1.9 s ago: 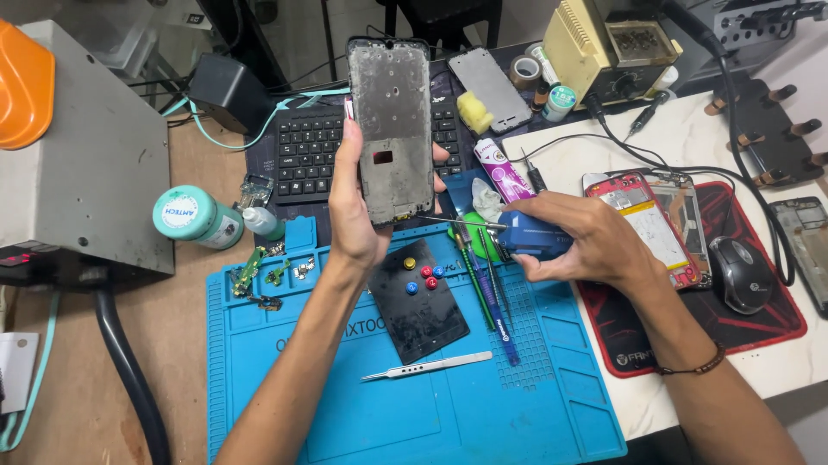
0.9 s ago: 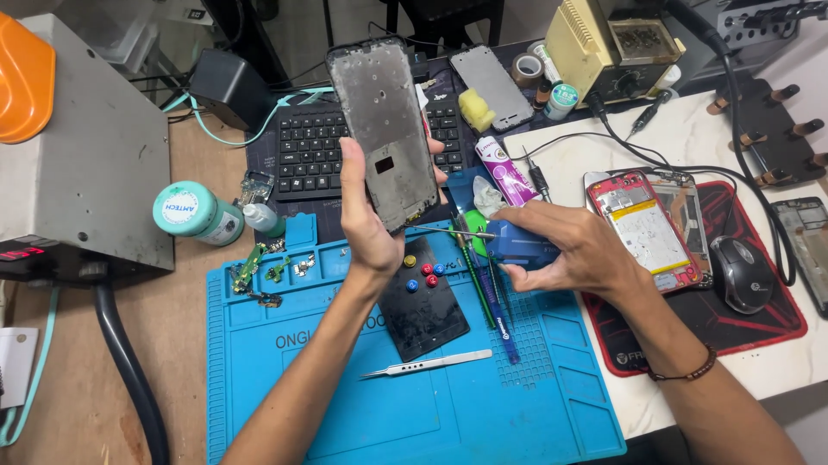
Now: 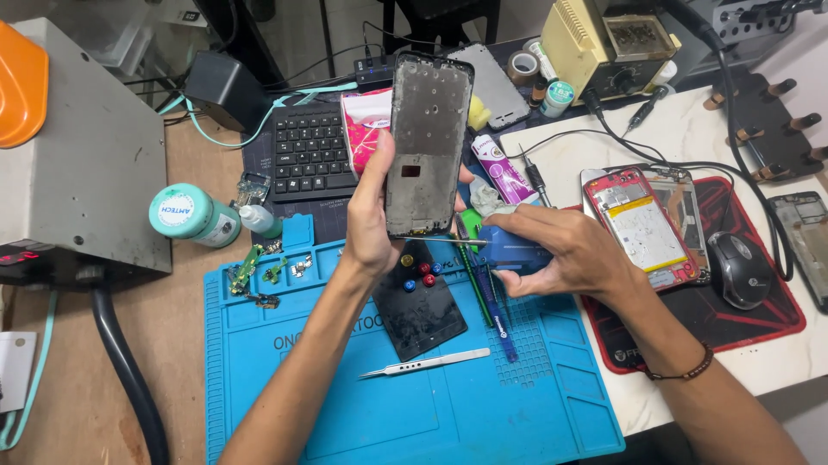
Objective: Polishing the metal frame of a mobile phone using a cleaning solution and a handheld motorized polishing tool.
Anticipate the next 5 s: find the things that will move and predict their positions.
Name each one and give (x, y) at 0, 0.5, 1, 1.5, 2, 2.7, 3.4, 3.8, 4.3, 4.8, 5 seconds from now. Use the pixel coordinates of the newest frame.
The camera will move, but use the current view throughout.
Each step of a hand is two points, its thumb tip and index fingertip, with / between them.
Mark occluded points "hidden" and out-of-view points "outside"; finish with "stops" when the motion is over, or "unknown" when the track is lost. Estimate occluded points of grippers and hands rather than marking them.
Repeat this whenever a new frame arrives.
metal phone frame: (427, 145) (382, 136) (312, 140) (338, 132) (331, 115) (346, 116) (345, 116) (349, 118) (367, 127) (387, 137) (365, 129)
blue motorized polishing tool: (517, 251) (509, 256) (488, 277) (516, 260) (530, 232) (527, 233) stops
left hand: (383, 138)/(463, 154) (343, 149)/(417, 126) (287, 173)/(350, 126) (370, 135)/(378, 120) (359, 133)/(341, 121) (381, 141)/(368, 128) (378, 140)/(364, 131) (385, 139)/(367, 132) (397, 153)/(381, 144) (413, 151)/(403, 143) (390, 142)/(379, 137)
right hand: (493, 276)/(485, 224) (484, 279)/(476, 227) (472, 297)/(460, 261) (508, 257)/(476, 239) (508, 251)/(507, 203) (499, 258)/(497, 206) (496, 259)/(494, 210) (495, 258)/(492, 210) (493, 262)/(488, 213) (492, 263)/(487, 212) (501, 263)/(496, 213)

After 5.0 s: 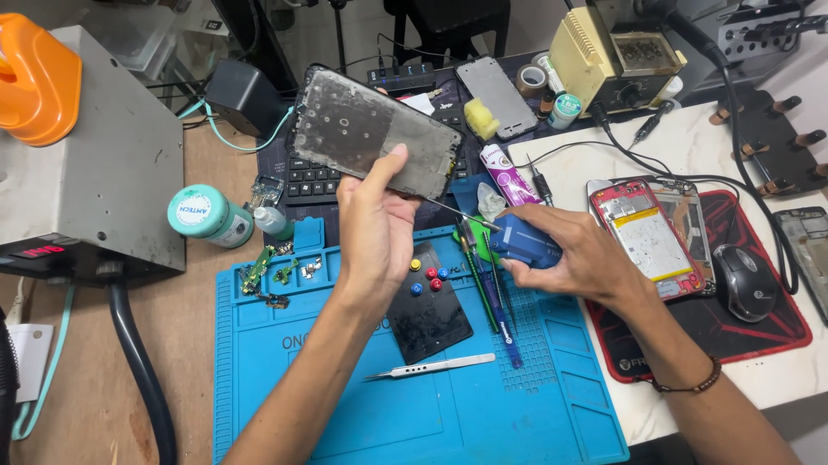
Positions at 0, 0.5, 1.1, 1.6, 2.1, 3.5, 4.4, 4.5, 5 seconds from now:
metal phone frame: (376, 134) (400, 164) (378, 211) (375, 219) (379, 220) stops
blue motorized polishing tool: (527, 243) (541, 234) (526, 253) (538, 254) (528, 262) (539, 258) stops
left hand: (400, 147)/(389, 143) (402, 173)/(411, 172) (384, 226)/(384, 214) (371, 225)/(379, 220) (374, 228)/(381, 220) (370, 240)/(362, 202) stops
right hand: (505, 268)/(501, 219) (521, 258)/(520, 207) (507, 279)/(501, 227) (526, 279)/(514, 231) (512, 289)/(499, 240) (518, 286)/(509, 235) (512, 294)/(502, 242) (514, 292)/(503, 241) (519, 290)/(506, 239)

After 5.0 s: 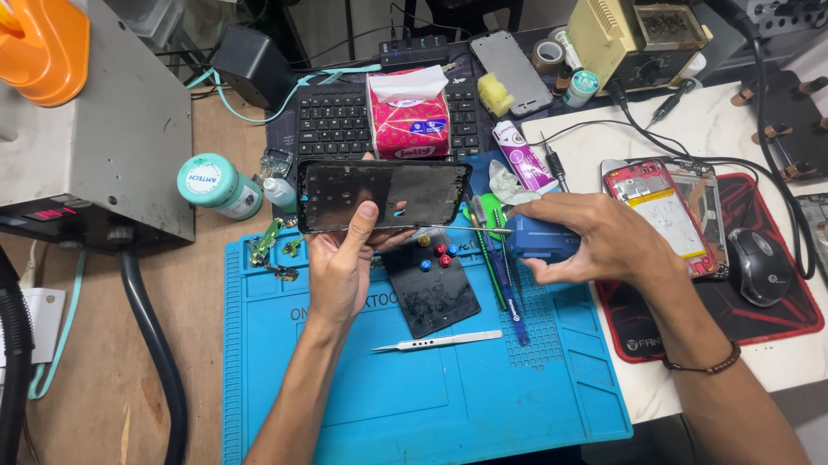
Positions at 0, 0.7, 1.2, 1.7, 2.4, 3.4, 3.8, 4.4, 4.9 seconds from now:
metal phone frame: (383, 195) (378, 194) (388, 196) (373, 193) (380, 193) (410, 243) (478, 293) (515, 347) (510, 352)
blue motorized polishing tool: (543, 239) (539, 237) (531, 245) (543, 238) (537, 239) (541, 259) (518, 247) (557, 270) (557, 270)
left hand: (375, 205)/(372, 168) (370, 209)/(368, 178) (379, 212)/(377, 181) (365, 208)/(360, 175) (372, 206)/(370, 172) (398, 201)/(415, 201) (481, 248)/(498, 246) (518, 306)/(532, 305) (517, 316)/(528, 310)
right hand: (524, 265)/(512, 214) (516, 265)/(509, 213) (504, 269)/(495, 217) (523, 263)/(516, 211) (515, 266)/(507, 212) (518, 238)/(498, 222) (519, 209)/(496, 196) (704, 251)/(712, 234) (755, 258)/(764, 232)

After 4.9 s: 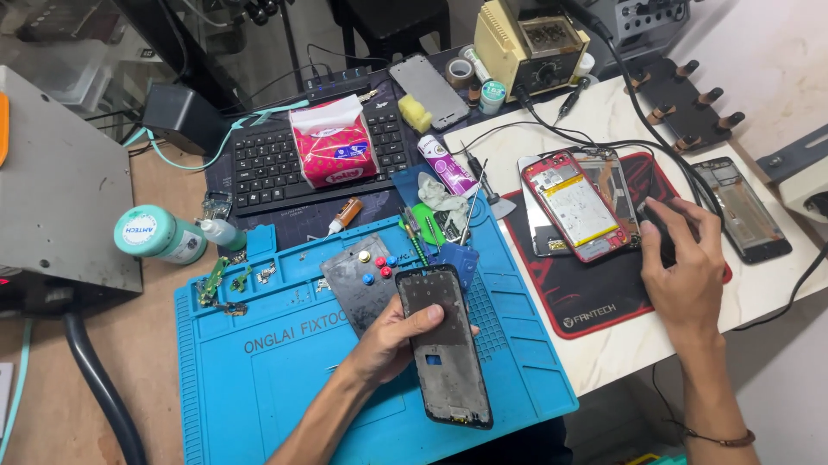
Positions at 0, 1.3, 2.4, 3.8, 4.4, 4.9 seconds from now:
metal phone frame: (442, 346) (375, 290) (376, 278) stops
blue motorized polishing tool: (461, 266) (427, 221) (470, 250) (629, 315) (604, 342) (630, 362)
left hand: (442, 311)/(458, 304) (374, 249)/(393, 233) (376, 247)/(333, 234) (401, 310)/(383, 317) (483, 328)/(467, 337) (431, 374)/(424, 375)
right hand: (650, 225)/(652, 201) (451, 156)/(420, 171) (438, 267)/(430, 245) (598, 339)/(578, 271) (579, 382)/(567, 345) (627, 414)/(592, 365)

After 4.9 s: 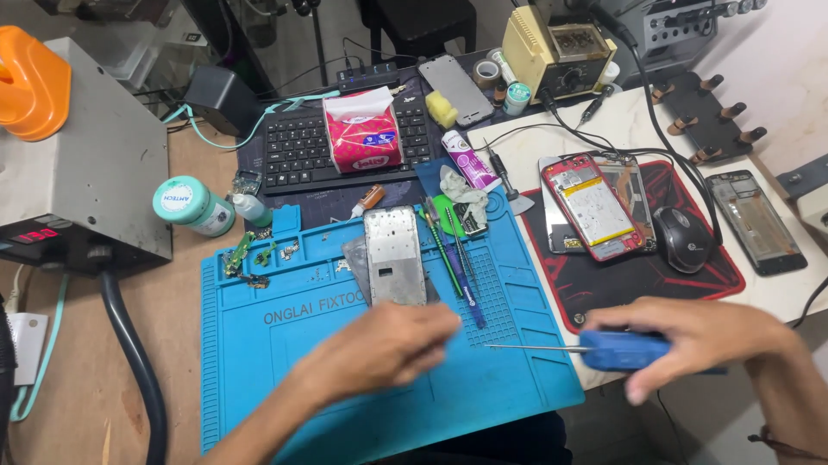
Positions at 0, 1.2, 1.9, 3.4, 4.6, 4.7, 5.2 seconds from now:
blue motorized polishing tool: (634, 351) (510, 278) stops
left hand: (440, 348)/(434, 348) (432, 244)/(474, 216) (498, 221)/(507, 216) stops
right hand: (627, 401)/(595, 357) (669, 213)/(672, 191) (667, 222)/(675, 201) (668, 225)/(670, 208) (662, 219)/(669, 204) stops

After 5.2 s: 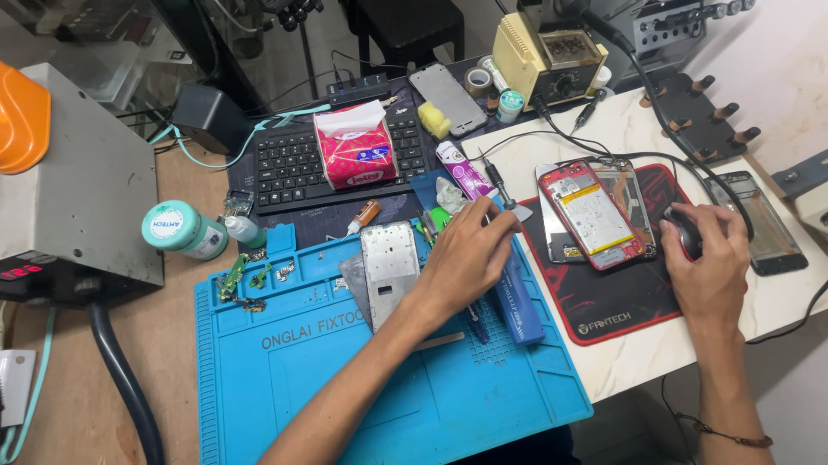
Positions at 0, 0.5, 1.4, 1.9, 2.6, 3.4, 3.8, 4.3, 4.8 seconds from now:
metal phone frame: (391, 275) (391, 275) (391, 275) (391, 275) (391, 275) (394, 282) (406, 285) (404, 210) (322, 195)
blue motorized polishing tool: (517, 293) (517, 293) (517, 293) (517, 293) (510, 286) (481, 213) (476, 233) (484, 219) (480, 228)
left hand: (509, 235)/(514, 232) (511, 236)/(515, 232) (511, 238)/(516, 235) (519, 243)/(515, 235) (483, 230)/(501, 228) (394, 258)/(368, 228) (416, 236)/(409, 210) (464, 261)/(453, 226) (356, 218)/(353, 167)
right hand: (670, 224)/(677, 207) (669, 224)/(678, 208) (672, 228)/(675, 212) (668, 223)/(671, 203) (489, 298)/(518, 243) (469, 200)/(444, 195) (449, 239)/(444, 208) (453, 214)/(467, 199) (462, 232)/(452, 211)

